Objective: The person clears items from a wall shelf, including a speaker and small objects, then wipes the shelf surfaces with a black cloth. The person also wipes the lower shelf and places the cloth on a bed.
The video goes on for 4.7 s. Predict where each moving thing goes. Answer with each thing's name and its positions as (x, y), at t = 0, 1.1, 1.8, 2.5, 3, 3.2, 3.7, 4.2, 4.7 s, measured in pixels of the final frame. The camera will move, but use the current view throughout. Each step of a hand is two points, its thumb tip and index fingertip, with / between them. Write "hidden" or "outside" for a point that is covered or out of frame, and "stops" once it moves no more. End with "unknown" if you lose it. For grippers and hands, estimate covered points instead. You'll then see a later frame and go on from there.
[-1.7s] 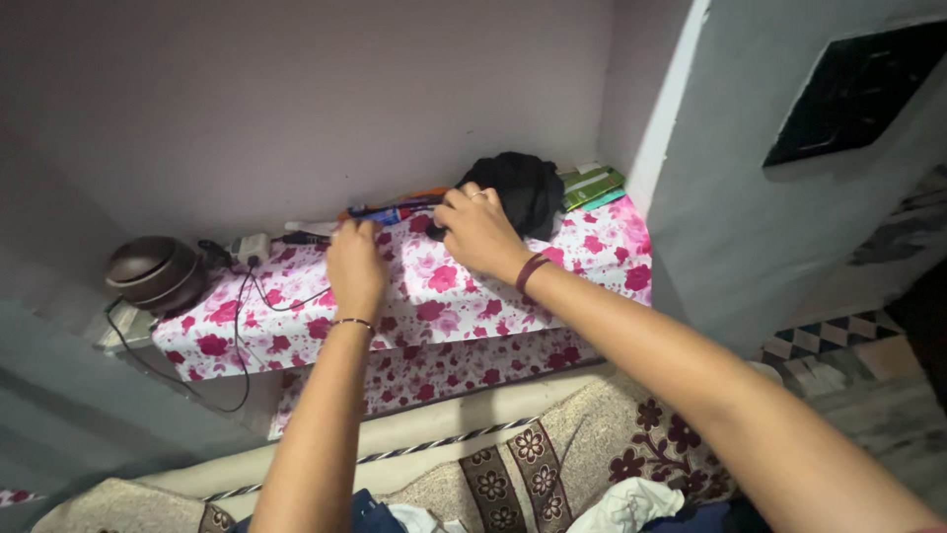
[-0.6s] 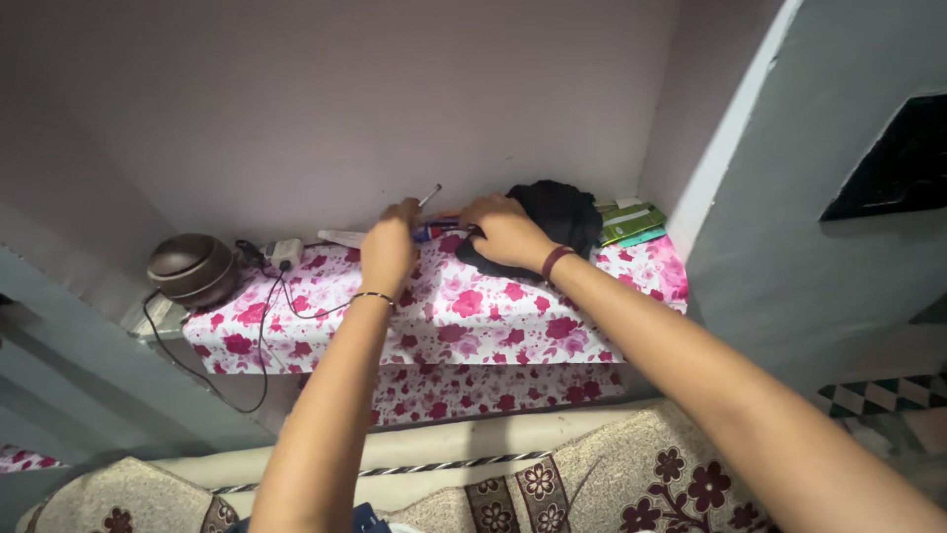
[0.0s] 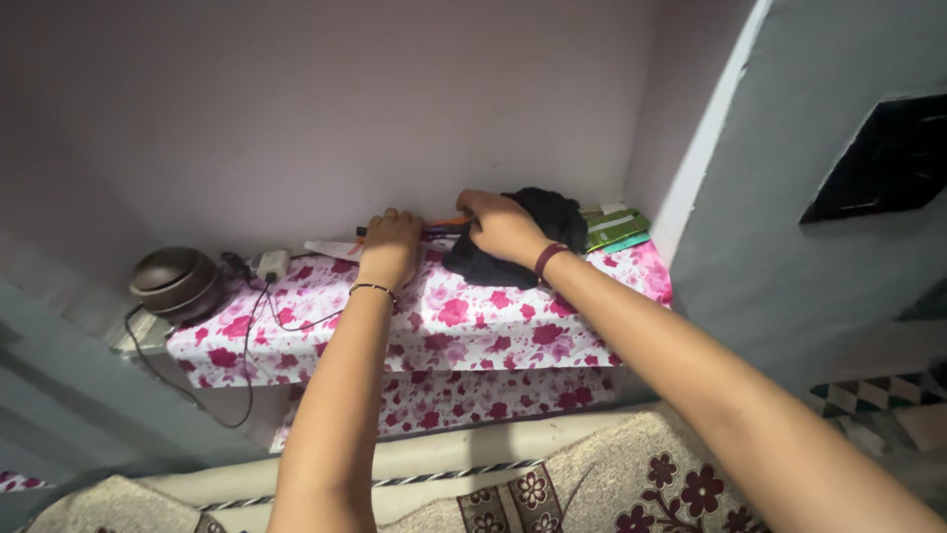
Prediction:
blue tube with red cap: hidden (372, 211) (365, 204) (371, 168) outside outside outside outside outside
thin metal screwdriver: (397, 231) (376, 224) (369, 224) (415, 298) hidden hidden outside outside outside
bunch of orange and purple toothbrushes: (448, 224) (411, 231) (428, 207) (397, 181) outside outside outside outside outside
left hand: (417, 246)/(418, 230) (366, 229)/(376, 204) (361, 224)/(369, 196) (347, 183)/(346, 149) outside outside outside outside outside
right hand: (476, 222)/(461, 206) (433, 228)/(429, 224) (419, 217)/(412, 204) (392, 160)/(397, 141) outside outside outside outside outside

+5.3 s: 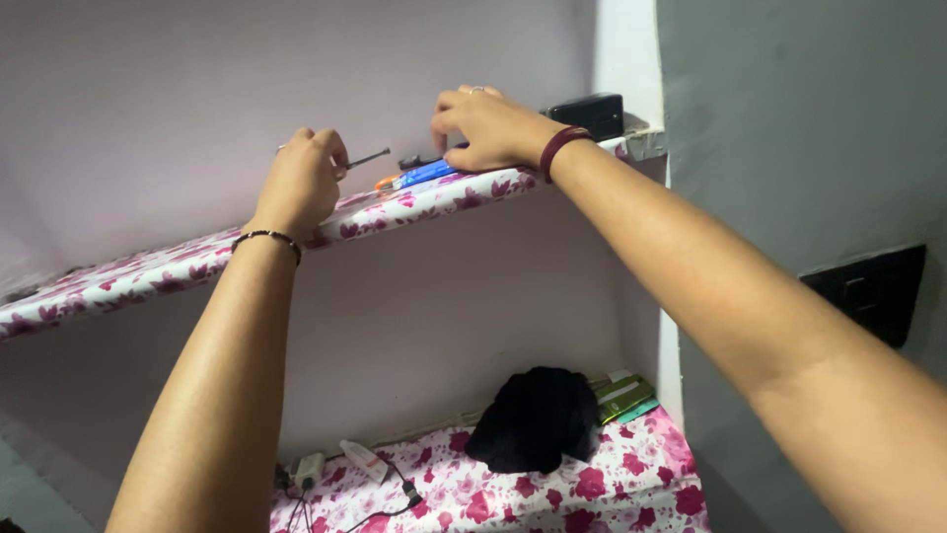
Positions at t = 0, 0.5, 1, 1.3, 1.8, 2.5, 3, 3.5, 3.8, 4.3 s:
thin metal screwdriver: (355, 161) (299, 198) (299, 198) (299, 198) (299, 198) hidden hidden hidden hidden hidden
small pale pink bottle: (364, 460) (364, 460) (364, 460) (364, 460) (364, 460) (364, 460) (290, 498) (296, 490) (263, 502) (228, 520)
white charger with black cable: (309, 471) (309, 471) (309, 471) (309, 471) (309, 471) (309, 471) (309, 471) (246, 521) outside outside
left hand: (337, 165)/(342, 161) (304, 177)/(316, 172) (352, 182)/(343, 157) (353, 286)/(343, 267) (421, 428)/(404, 404) outside/(347, 526) outside outside/(206, 528) outside outside
right hand: (450, 157)/(450, 152) (429, 147)/(436, 143) (379, 192)/(358, 173) (371, 295)/(364, 286) (431, 451)/(415, 418) outside/(388, 517) (314, 520)/(286, 501) (322, 502)/(309, 468) (286, 521)/(286, 497) outside/(227, 531)

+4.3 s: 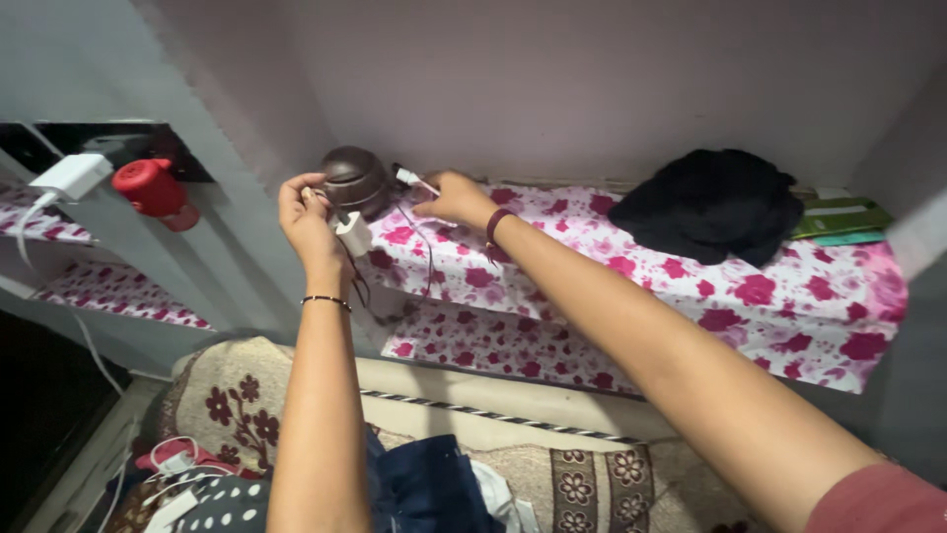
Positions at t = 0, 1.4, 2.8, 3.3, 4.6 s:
small pale pink bottle: (419, 182) (393, 127) (310, 441) (278, 476) (346, 460)
white charger with black cable: (354, 234) (326, 217) outside outside outside
round brown speaker: (357, 181) (344, 169) outside outside (270, 508)
left hand: (310, 184)/(316, 172) (303, 172)/(316, 196) outside outside outside
right hand: (416, 212)/(417, 191) (383, 137)/(378, 144) (277, 493)/(280, 497) (242, 527)/(246, 524) (293, 504)/(299, 503)

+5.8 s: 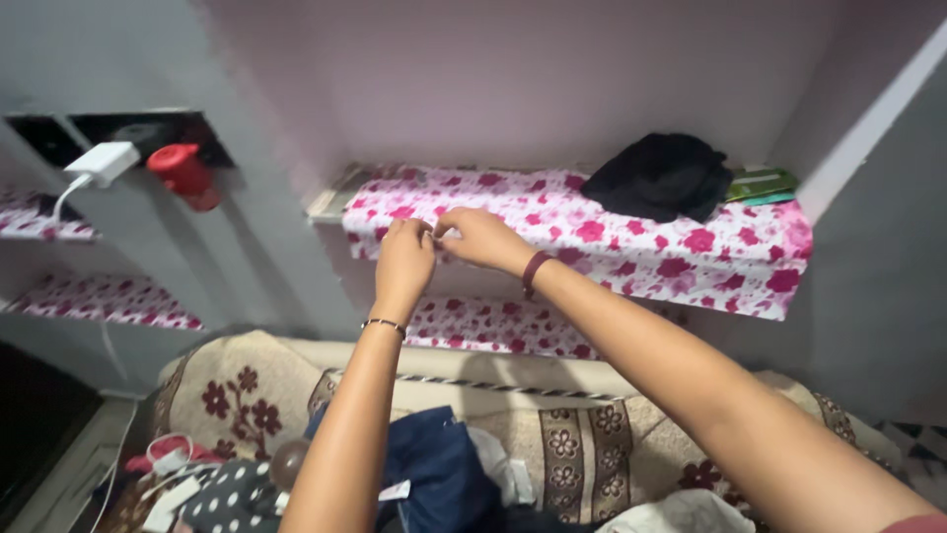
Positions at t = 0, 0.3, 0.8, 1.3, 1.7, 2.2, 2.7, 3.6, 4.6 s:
left hand: (427, 233)/(427, 229) (418, 203)/(416, 186) (386, 171)/(381, 173) (379, 161)/(399, 163) (378, 162)/(373, 164) (380, 178)/(380, 175) (382, 182)/(380, 178) (410, 176)/(394, 173) (420, 179)/(400, 175)
right hand: (445, 241)/(442, 235) (479, 207)/(481, 205) (483, 213)/(473, 198) (484, 211)/(474, 199) (475, 210)/(474, 199) (477, 210)/(474, 198) (477, 212)/(474, 201) (476, 210)/(473, 197) (483, 175)/(468, 166)

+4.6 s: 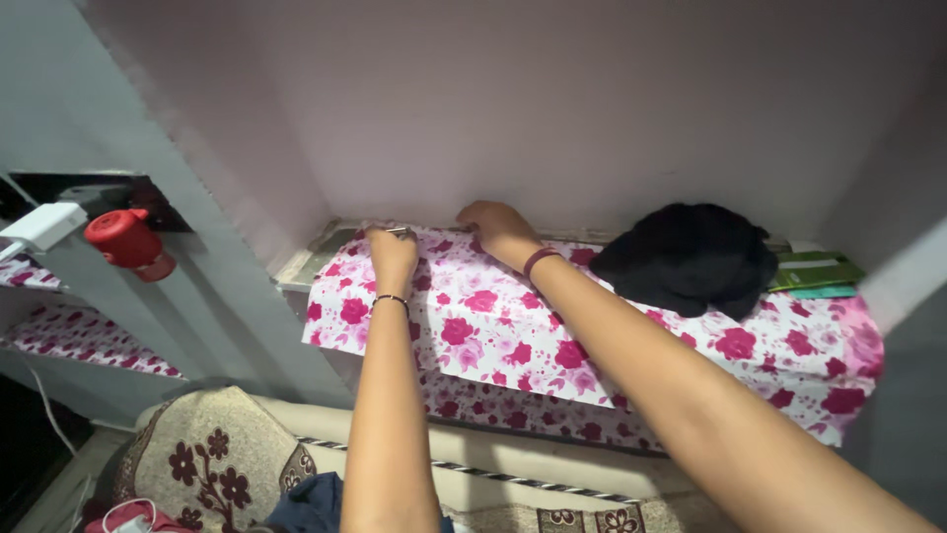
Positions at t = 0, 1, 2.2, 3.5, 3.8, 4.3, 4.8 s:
handful of nail clippers and small metal bits: (400, 232) (399, 233) (397, 232) (371, 425) outside outside outside
small metal bolt: hidden (484, 215) hidden (434, 414) outside outside outside
left hand: (410, 231)/(387, 226) (410, 233)/(388, 229) (410, 236)/(389, 231) (355, 398)/(353, 413) outside outside outside
right hand: (483, 231)/(465, 219) (496, 232)/(487, 216) (494, 246)/(492, 227) (447, 374)/(411, 356) outside outside outside

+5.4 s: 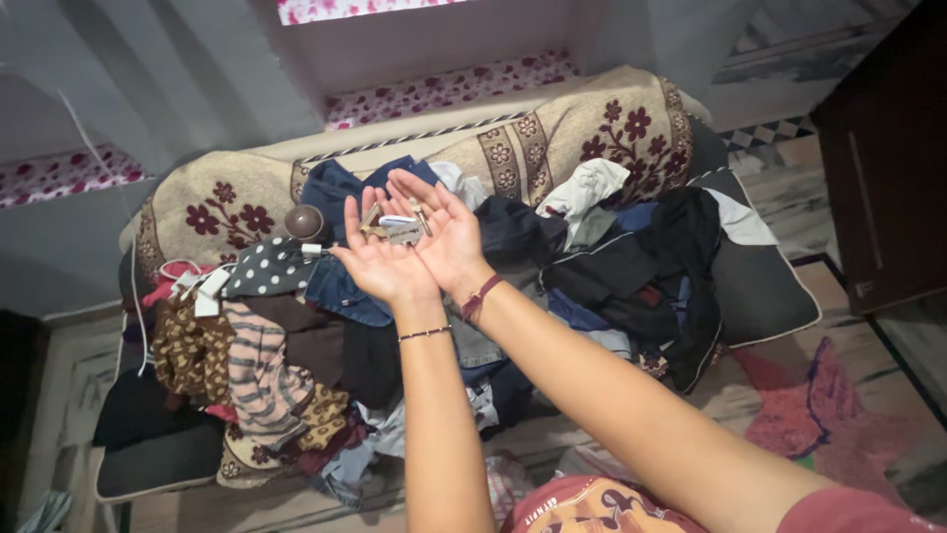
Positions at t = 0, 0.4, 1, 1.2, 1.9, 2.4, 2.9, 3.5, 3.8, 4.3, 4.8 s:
handful of nail clippers and small metal bits: (394, 227) (358, 279) (381, 304) (384, 333) outside outside outside outside outside hidden hidden
small metal bolt: (423, 221) (392, 258) (398, 277) (389, 301) outside hidden hidden hidden hidden hidden hidden
left hand: (326, 250)/(351, 201) (293, 298)/(315, 243) (318, 308)/(317, 276) (313, 345)/(306, 315) outside outside outside outside outside (507, 363)/(452, 360) (544, 84)/(495, 65)
right hand: (439, 185)/(400, 177) (406, 220)/(364, 215) (385, 238)/(350, 244) (377, 261)/(340, 272) (371, 522)/outside outside outside outside outside (506, 381)/(466, 357) (531, 114)/(499, 66)

